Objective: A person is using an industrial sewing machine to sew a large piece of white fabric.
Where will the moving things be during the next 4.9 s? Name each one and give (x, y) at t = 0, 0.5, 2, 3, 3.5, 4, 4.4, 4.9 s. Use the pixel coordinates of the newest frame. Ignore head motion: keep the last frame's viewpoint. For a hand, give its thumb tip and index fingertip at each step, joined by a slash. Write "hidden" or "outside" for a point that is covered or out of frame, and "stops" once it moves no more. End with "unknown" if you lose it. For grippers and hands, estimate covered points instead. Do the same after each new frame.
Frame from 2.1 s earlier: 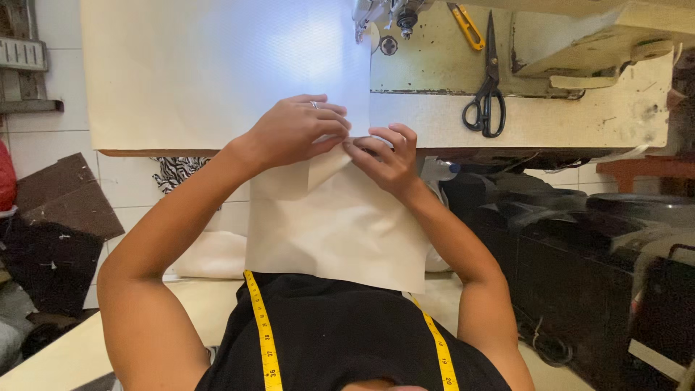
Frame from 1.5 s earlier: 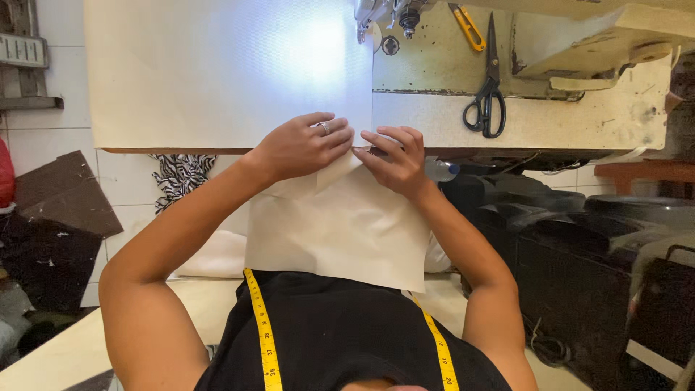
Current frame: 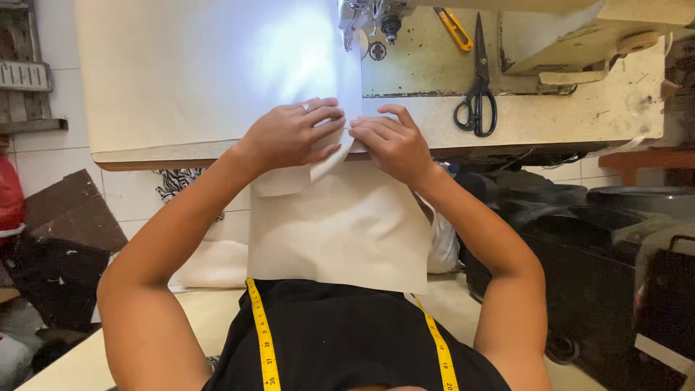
large white fabric panel: (220, 70) (211, 50) (199, 35) (197, 33) (198, 30) (200, 32) stops
long white fabric strip: (328, 163) (314, 143) (320, 128) (317, 127) stops
left hand: (339, 146)/(341, 124) (331, 102)/(334, 85) (331, 59)/(334, 58) (329, 58)/(329, 55) (334, 51)/(336, 47) (332, 43)/(332, 44) (334, 36)/(331, 38) (334, 44)/(331, 46)
right hand: (354, 132)/(351, 132) (355, 96)/(346, 97) (356, 95)/(344, 90) (351, 88)/(342, 86) (352, 83)/(340, 78) stops

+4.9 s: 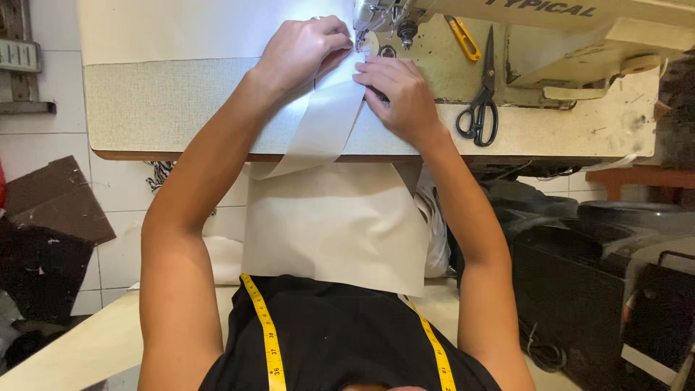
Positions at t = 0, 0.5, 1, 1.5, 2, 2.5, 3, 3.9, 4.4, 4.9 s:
large white fabric panel: (212, 29) (217, 32) (217, 32) (217, 32) (223, 22) (229, 38) (231, 151) (257, 141) (261, 133) (258, 135)
long white fabric strip: (325, 125) (326, 123) (337, 141) (355, 187) (331, 175) (323, 177) (318, 209) (311, 266) (303, 263) (304, 261)
left hand: (348, 47)/(345, 49) (313, 172)/(296, 136) (316, 219)/(308, 199) (299, 272)/(304, 268) (125, 68)/(118, 53) (120, 75)/(115, 73) (324, 252)/(314, 248) (343, 63)/(328, 51) (342, 70)/(329, 48) (333, 77)/(333, 35)
right hand: (364, 89)/(354, 81) (338, 181)/(338, 175) (336, 188)/(331, 188) (367, 182)/(359, 178) (332, 207)/(330, 192) (324, 208)/(319, 196) (352, 197)/(323, 194) (339, 204)/(335, 209) (334, 205)/(334, 217) (332, 203)/(329, 184)

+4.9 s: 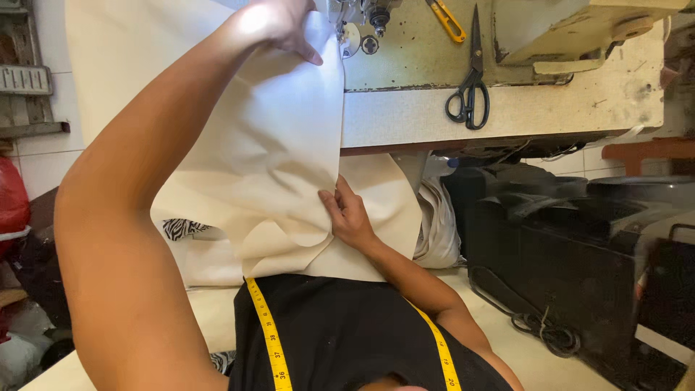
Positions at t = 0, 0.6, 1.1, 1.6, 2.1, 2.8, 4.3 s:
large white fabric panel: (244, 130) (213, 119) (206, 115) (212, 111) (213, 115) (207, 115) (185, 106)
long white fabric strip: (299, 252) (292, 254) (293, 231) (298, 224) (306, 225) (296, 230) (289, 196)
left hand: (317, 67)/(315, 25) (361, 154)/(314, 134) (307, 134)/(291, 153) (286, 144)/(301, 158) (336, 151)/(324, 161) (329, 115)/(331, 94) (316, 63)/(322, 51)
right hand: (323, 193)/(319, 174) (324, 210)/(322, 201) (360, 91)/(361, 78) (344, 56)/(334, 59) (347, 111)/(341, 108) (348, 116)/(337, 111) unknown

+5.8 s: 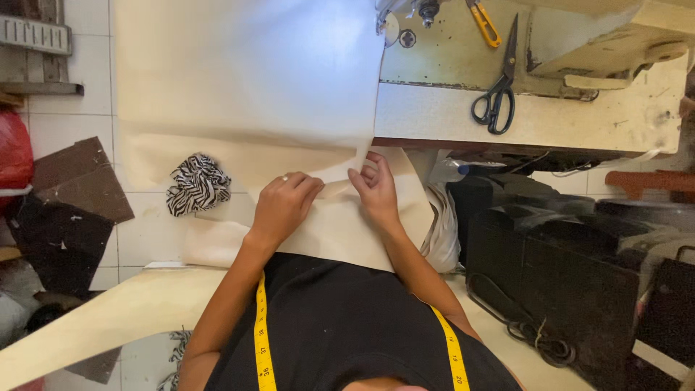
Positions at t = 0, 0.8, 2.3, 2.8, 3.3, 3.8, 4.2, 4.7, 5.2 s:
large white fabric panel: (248, 92) (265, 89) (253, 93) (249, 84) (248, 63) (253, 43) (256, 43) (251, 60) (250, 62)
long white fabric strip: (339, 174) hidden hidden hidden hidden hidden hidden hidden (347, 153)
left hand: (317, 187)/(319, 184) (376, 250)/(365, 250) (357, 137)/(368, 113) (341, 112)/(356, 88) (344, 77)/(358, 56) (344, 33)/(360, 11) (344, 19)/outside (346, 175)/(387, 142) (344, 147)/(347, 129)
right hand: (350, 171)/(361, 151) (374, 203)/(366, 220) (380, 158)/(372, 154) (377, 140)/(372, 138) (382, 103)/(378, 101) (386, 61)/(379, 59) (387, 54)/(380, 49) (396, 129)/(400, 129) (341, 161)/(340, 153)

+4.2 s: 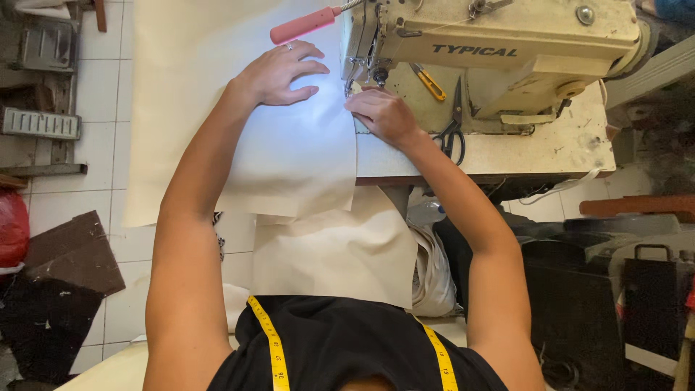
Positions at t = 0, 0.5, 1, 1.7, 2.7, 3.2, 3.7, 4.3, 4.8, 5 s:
large white fabric panel: (244, 109) (240, 121) (239, 122) (249, 135) (243, 130) (244, 127) (245, 126) (241, 118) (242, 106) (239, 98)
long white fabric strip: hidden hidden (326, 191) (324, 254) (314, 258) (312, 250) (310, 241) (311, 233) (303, 206) (315, 181)
left hand: (314, 87)/(326, 71) (327, 212)/(358, 178) (321, 185)/(323, 170) (339, 218)/(344, 215) (343, 222)/(334, 221) (338, 223)/(338, 220) (339, 177)/(343, 153) (327, 167)/(331, 143) (327, 140)/(331, 118) (324, 129)/(330, 108)
right hand: (351, 110)/(345, 106) (365, 167)/(368, 167) (322, 200)/(320, 194) (348, 234)/(345, 233) (332, 241)/(331, 243) (345, 182)/(341, 174) (354, 184)/(346, 182) (353, 178)/(348, 177) (350, 150)/(345, 149) (348, 141)/(346, 139)

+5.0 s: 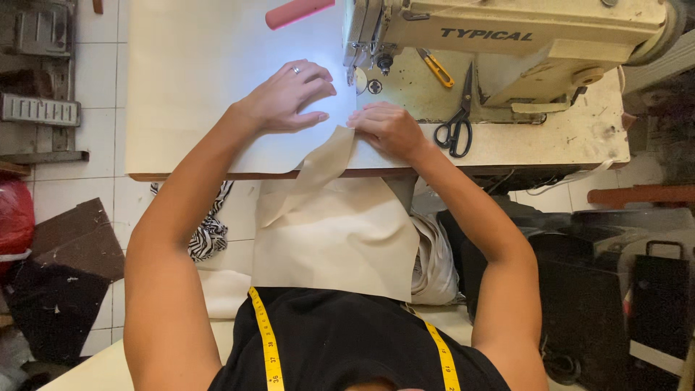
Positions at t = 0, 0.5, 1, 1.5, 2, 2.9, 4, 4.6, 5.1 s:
large white fabric panel: (237, 85) (237, 67) (236, 68) (241, 82) (242, 86) (240, 88) (243, 74) (243, 65) (238, 55)
long white fabric strip: (317, 172) (315, 153) (316, 153) (314, 162) (330, 192) (337, 196) (332, 182) (315, 174) (313, 158)
left hand: (325, 117)/(332, 95) (326, 87)/(333, 66) (323, 91)/(325, 73) (310, 201)/(279, 186) (330, 215)/(330, 223) (332, 220)/(332, 228) (344, 174)/(342, 151) (345, 148)/(342, 131) (343, 116)/(340, 104)
right hand: (351, 130)/(348, 128) (352, 101)/(347, 96) (350, 126)/(352, 99) (345, 135)/(348, 110) (351, 135)/(347, 133) (352, 141)/(347, 142) (356, 158)/(350, 152) (353, 137)/(351, 134) (352, 108)/(349, 108)

